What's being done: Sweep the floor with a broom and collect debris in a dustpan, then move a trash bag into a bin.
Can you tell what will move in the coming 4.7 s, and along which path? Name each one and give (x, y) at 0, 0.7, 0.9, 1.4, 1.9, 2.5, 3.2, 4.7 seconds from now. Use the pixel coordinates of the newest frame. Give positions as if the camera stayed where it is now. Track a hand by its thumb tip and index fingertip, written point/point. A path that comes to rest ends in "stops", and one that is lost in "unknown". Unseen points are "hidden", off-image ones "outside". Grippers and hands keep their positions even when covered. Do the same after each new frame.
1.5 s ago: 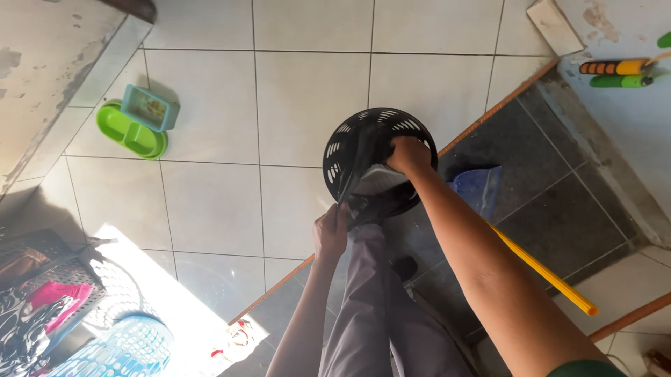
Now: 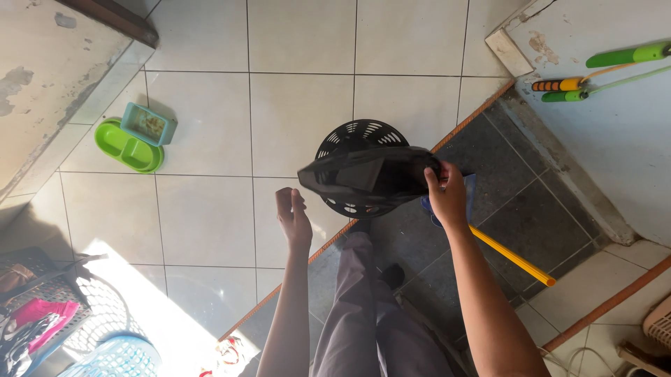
black plastic trash bag: (369, 176) (362, 170) (360, 172) (354, 168) (339, 157) (349, 131) (351, 143) outside
black perforated waste bin: (363, 168) (363, 168) (363, 168) (363, 168) (363, 168) (363, 168) (352, 162) (612, 178)
left hand: (295, 190)/(298, 195) (341, 205)/(321, 172) (339, 219)/(318, 188) (330, 218)/(325, 220) (337, 178)/(325, 144) (316, 142)/(313, 126) (309, 187)/(302, 183) (475, 198)/(440, 164)
right hand: (428, 169)/(436, 165) (407, 179)/(423, 177) (402, 182)/(413, 174) (404, 187)/(429, 181) (382, 142)/(385, 141) (388, 127)/(385, 129) (402, 172)/(404, 167) (567, 219)/(565, 206)

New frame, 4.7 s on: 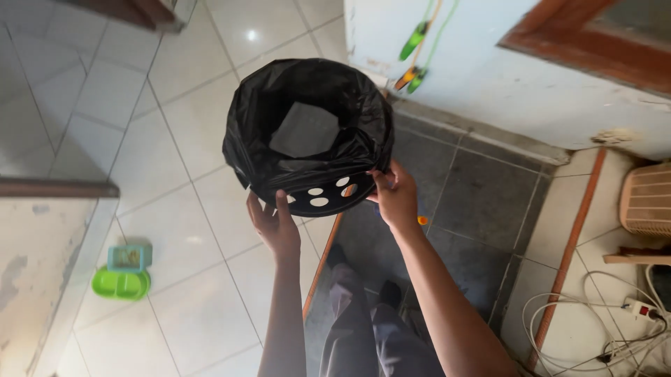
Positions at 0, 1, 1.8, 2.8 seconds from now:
black plastic trash bag: (308, 124) (526, 208) (534, 211) (534, 211)
black perforated waste bin: (310, 141) (522, 214) (533, 216) (533, 216)
left hand: (280, 191)/(258, 182) (438, 204)/(436, 198) (452, 214)/(446, 206) (430, 274)/(419, 247)
right hand: (373, 172)/(368, 164) (497, 253)/(498, 247) (474, 246)/(473, 240) (515, 248)/(502, 246)

